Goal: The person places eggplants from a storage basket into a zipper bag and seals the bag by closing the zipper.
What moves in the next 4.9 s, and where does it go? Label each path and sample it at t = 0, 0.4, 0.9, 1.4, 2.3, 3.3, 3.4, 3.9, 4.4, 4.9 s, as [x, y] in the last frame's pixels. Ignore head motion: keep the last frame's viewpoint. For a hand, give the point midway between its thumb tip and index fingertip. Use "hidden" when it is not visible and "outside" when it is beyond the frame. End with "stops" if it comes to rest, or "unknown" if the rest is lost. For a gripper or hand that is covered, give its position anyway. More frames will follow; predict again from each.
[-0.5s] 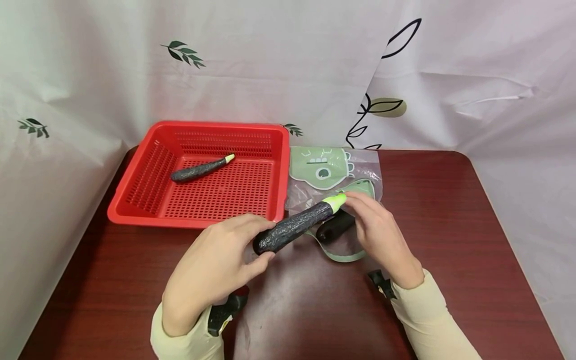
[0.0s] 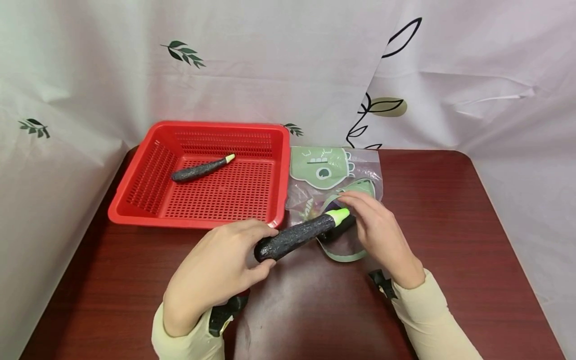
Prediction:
thick dark eggplant with green stem: [301, 234] [300, 236] [307, 234] [310, 233] [313, 231] [316, 231] [317, 231] [322, 230] [324, 227] [327, 225]
left hand: [270, 251] [272, 252] [280, 250] [286, 247] [288, 246] [293, 253] [295, 252] [305, 245] [311, 240] [315, 238]

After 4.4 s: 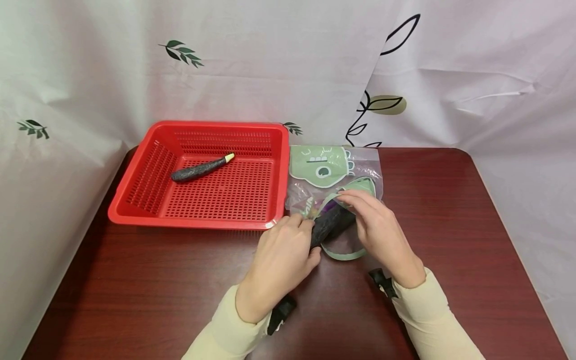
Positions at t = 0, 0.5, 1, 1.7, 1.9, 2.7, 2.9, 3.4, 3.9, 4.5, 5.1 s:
thick dark eggplant with green stem: [324, 226] [327, 224] [328, 221] [333, 220] [335, 220] [338, 217] [338, 215] [342, 213] [343, 210] stops
left hand: [311, 239] [314, 236] [318, 235] [327, 236] [328, 237] [334, 234] [336, 231] [341, 225] [338, 219] [332, 216] [330, 212]

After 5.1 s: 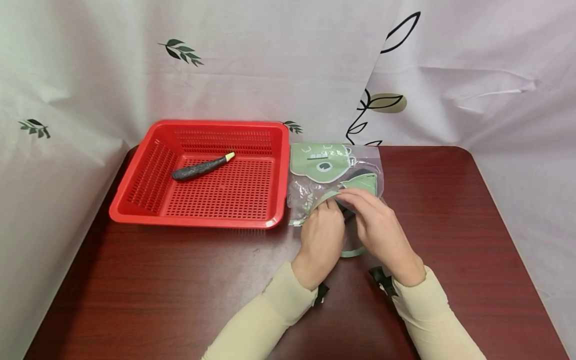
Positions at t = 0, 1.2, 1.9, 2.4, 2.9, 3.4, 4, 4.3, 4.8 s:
left hand: [330, 210] [335, 218] [315, 205] [297, 197] [283, 190] [266, 181] [245, 178] [238, 177] [224, 173]

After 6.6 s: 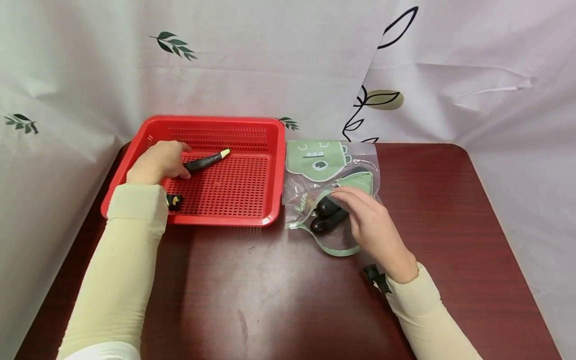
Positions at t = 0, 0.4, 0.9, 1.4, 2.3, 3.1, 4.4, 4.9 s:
slim dark eggplant with pale green stem: [199, 164] [198, 164] [198, 164] [198, 165] [192, 163] [194, 156] [199, 149] [205, 154]
left hand: [182, 163] [181, 169] [178, 173] [173, 178] [169, 179] [169, 175] [176, 171] [183, 177]

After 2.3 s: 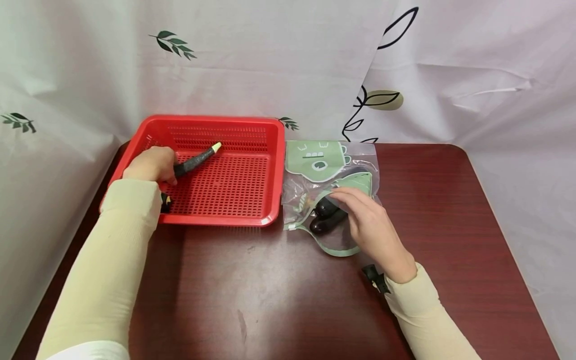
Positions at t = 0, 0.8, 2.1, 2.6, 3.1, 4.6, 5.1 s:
slim dark eggplant with pale green stem: [192, 163] [193, 156] [199, 149] [204, 153] [211, 157] [255, 183] [272, 191]
left hand: [168, 179] [168, 175] [175, 171] [182, 177] [188, 182] [232, 202] [249, 211]

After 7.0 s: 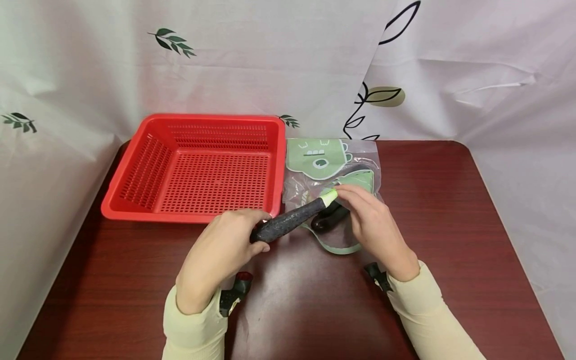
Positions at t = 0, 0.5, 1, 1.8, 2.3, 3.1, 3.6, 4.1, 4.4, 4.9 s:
slim dark eggplant with pale green stem: [293, 218] [295, 222] [301, 226] [306, 227] [308, 228] [312, 230] [318, 226] [322, 221] [323, 220] [327, 217]
left hand: [265, 240] [267, 246] [271, 250] [279, 255] [280, 257] [284, 259] [295, 254] [304, 248] [308, 246] [317, 240]

